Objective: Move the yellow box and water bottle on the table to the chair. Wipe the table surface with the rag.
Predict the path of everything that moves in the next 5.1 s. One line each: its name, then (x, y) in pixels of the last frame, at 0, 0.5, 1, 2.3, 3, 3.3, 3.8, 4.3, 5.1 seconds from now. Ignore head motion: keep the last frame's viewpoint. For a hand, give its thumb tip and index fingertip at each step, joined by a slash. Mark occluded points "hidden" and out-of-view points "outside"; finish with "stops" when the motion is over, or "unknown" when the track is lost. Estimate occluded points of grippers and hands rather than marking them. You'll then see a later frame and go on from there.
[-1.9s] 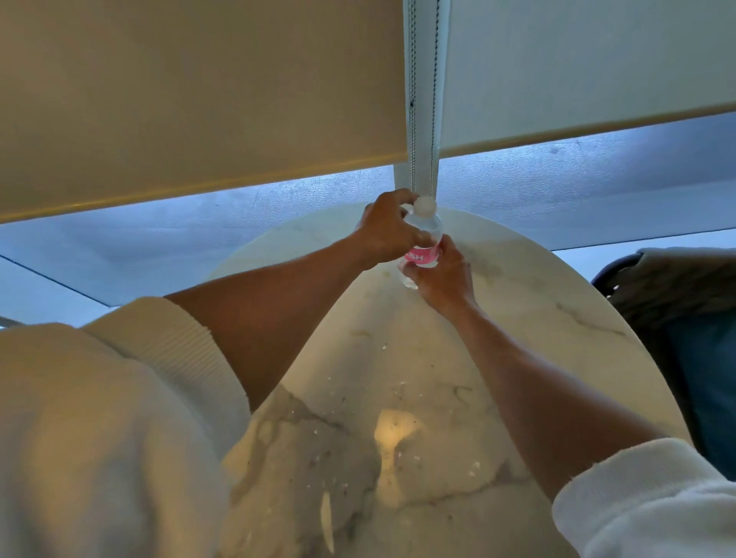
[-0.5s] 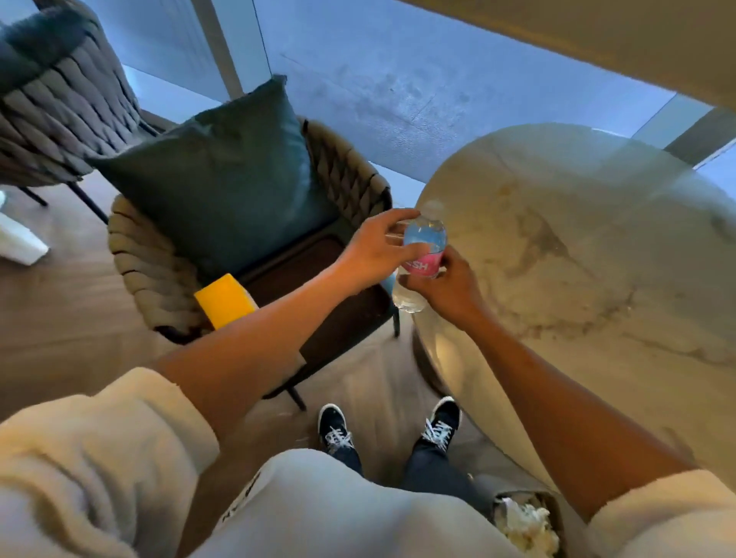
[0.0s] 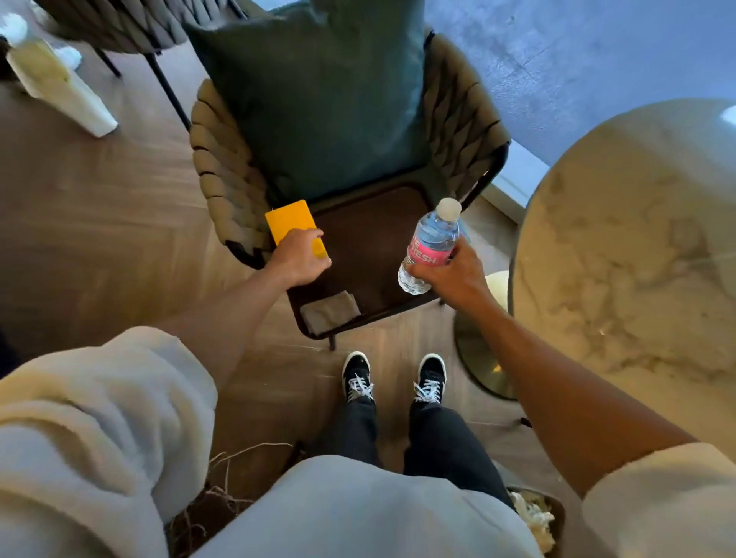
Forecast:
clear water bottle with pink label: (429, 247) (381, 233) (346, 219) (326, 218) stops
folded gray rag: (330, 312) (330, 312) (330, 312) (330, 312) (329, 311) (334, 318) (345, 320) (514, 415) (633, 412)
left hand: (334, 260)/(319, 233) (312, 273)/(297, 242) (313, 274)/(300, 242) (304, 240)/(277, 246) (285, 284)/(293, 291) (324, 313)/(306, 294) (335, 308)/(335, 302) (553, 421)/(548, 401) (591, 353)/(577, 330)
right hand: (405, 268)/(427, 239) (364, 244)/(378, 217) (335, 225)/(340, 204) (324, 227)/(327, 205) (338, 289)/(346, 283) (342, 304)/(344, 300) (361, 322)/(368, 303) (539, 439)/(561, 398) (619, 428)/(656, 417)

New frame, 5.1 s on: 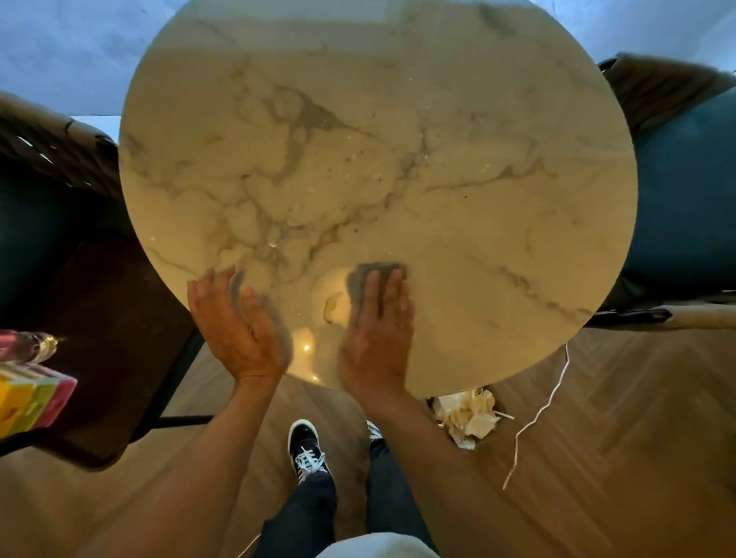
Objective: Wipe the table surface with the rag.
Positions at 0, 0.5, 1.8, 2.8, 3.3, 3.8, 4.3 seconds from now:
folded gray rag: (377, 283) (505, 301) (480, 229) (592, 191) (360, 219) (515, 154) (399, 154)
left hand: (241, 285)/(235, 269) (234, 284)/(226, 269) (241, 284)/(224, 265) (269, 297)/(240, 287) stops
right hand: (352, 314)/(376, 277) (515, 316)/(521, 288) (476, 250)/(495, 222) (591, 199)/(597, 180) (360, 253)/(348, 225) (521, 166)/(516, 147) (402, 171)/(400, 146)

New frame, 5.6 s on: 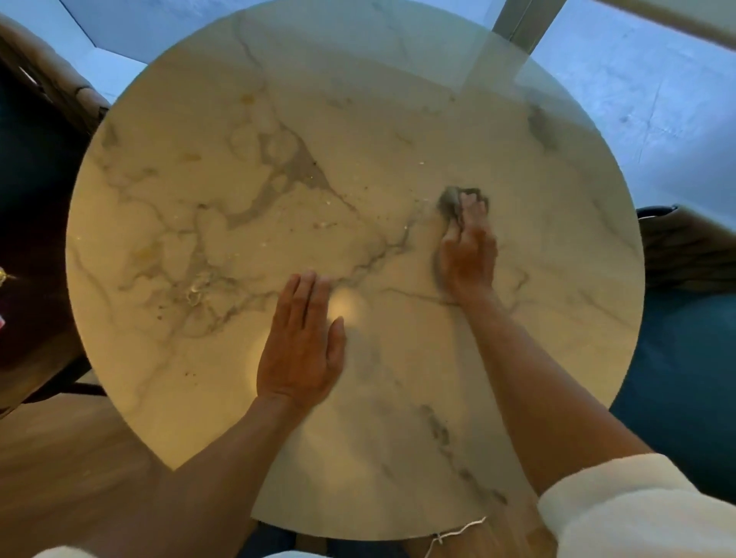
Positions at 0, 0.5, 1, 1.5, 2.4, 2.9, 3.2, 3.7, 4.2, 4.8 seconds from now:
folded gray rag: (460, 204) (296, 236) (577, 195) (338, 189) (507, 115) (305, 182) (327, 160) (465, 77) (265, 191) (501, 55)
left hand: (336, 317)/(322, 279) (304, 324)/(300, 307) (352, 278)/(347, 244) (333, 270)/(333, 262) (320, 255)/(304, 232) (305, 262)/(290, 236) (311, 266)/(296, 238) (314, 254)/(297, 234) (312, 259)/(291, 232) (320, 201)/(307, 177)
right hand: (457, 226)/(462, 201) (306, 248)/(288, 232) (573, 207)/(583, 190) (344, 216)/(332, 191) (505, 129)/(507, 112) (325, 210)/(303, 186) (350, 161)/(334, 147) (473, 89)/(459, 73) (295, 204)/(266, 183) (493, 68)/(491, 63)

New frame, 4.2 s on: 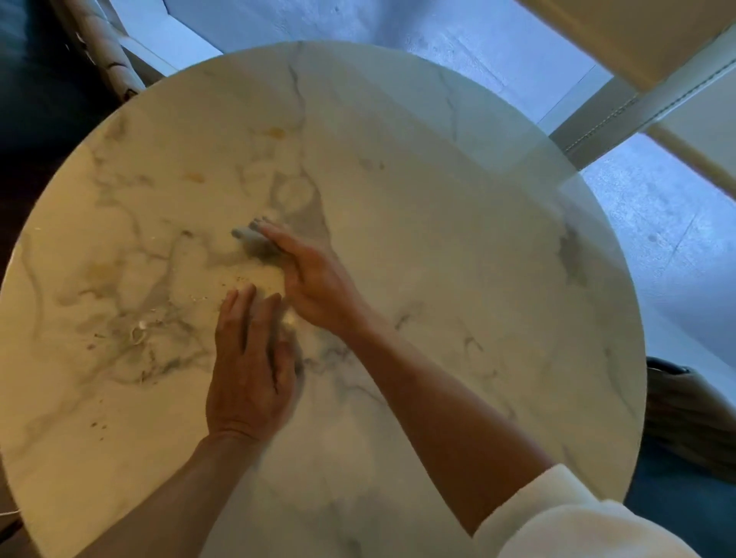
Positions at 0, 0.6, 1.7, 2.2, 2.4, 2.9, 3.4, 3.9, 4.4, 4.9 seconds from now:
folded gray rag: (256, 239) (551, 169) (351, 46) (209, 183) (182, 248) (234, 122) (82, 321) (61, 168) (4, 384) (297, 188)
left hand: (281, 331)/(269, 294) (312, 268)/(309, 235) (297, 251)/(270, 216) (288, 248)/(274, 210) (251, 292)/(236, 248) (79, 399)/(44, 357) (46, 395)/(20, 359) (62, 392)/(26, 359) (32, 398)/(8, 366) (8, 450)/outside
right hand: (285, 262)/(261, 230) (540, 179)/(539, 171) (360, 58)/(344, 39) (232, 198)/(207, 178) (208, 266)/(194, 245) (253, 151)/(228, 115) (106, 338)/(79, 323) (83, 183)/(49, 176) (42, 408)/(13, 407) (314, 207)/(295, 175)

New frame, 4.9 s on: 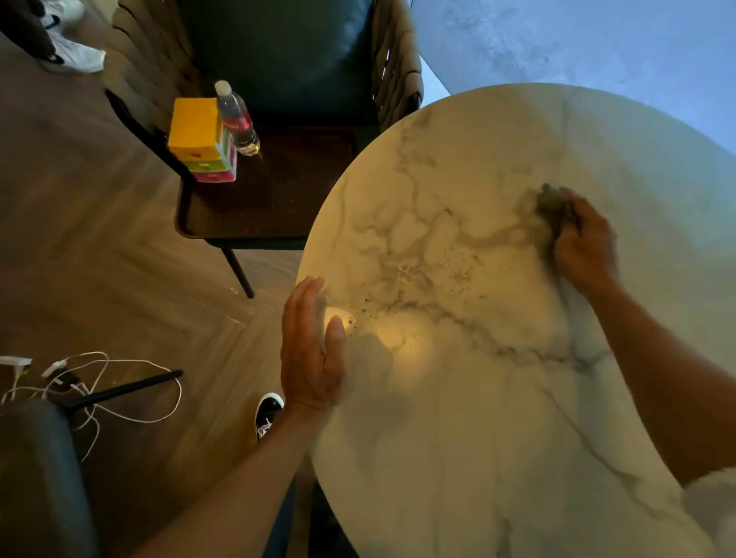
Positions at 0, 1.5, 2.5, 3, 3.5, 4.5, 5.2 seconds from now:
folded gray rag: (554, 206) (358, 309) (313, 317) (489, 312) (366, 343) (272, 411) (387, 553)
left hand: (333, 312)/(321, 273) (334, 314)/(321, 285) (288, 314)/(287, 279) (267, 340)/(276, 303) (262, 364)/(290, 337) unknown
right hand: (567, 226)/(554, 195) (363, 337)/(354, 307) (340, 321)/(307, 307) (508, 333)/(491, 294) (380, 373)/(366, 337) (290, 444)/(278, 407) unknown

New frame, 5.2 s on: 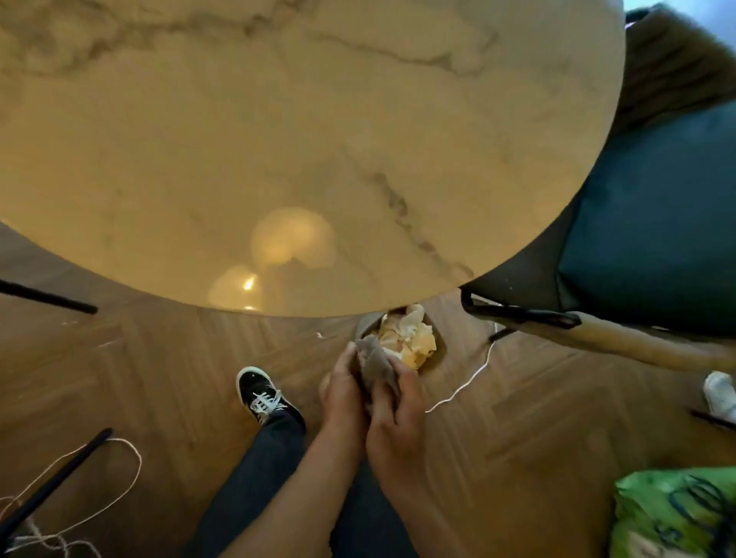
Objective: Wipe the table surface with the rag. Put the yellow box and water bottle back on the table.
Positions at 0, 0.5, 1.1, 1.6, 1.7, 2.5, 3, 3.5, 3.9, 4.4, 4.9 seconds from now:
folded gray rag: (364, 332) (444, 345) (432, 336) (420, 336) (412, 348) (415, 360) (434, 379) (475, 413) (390, 436) outside outside

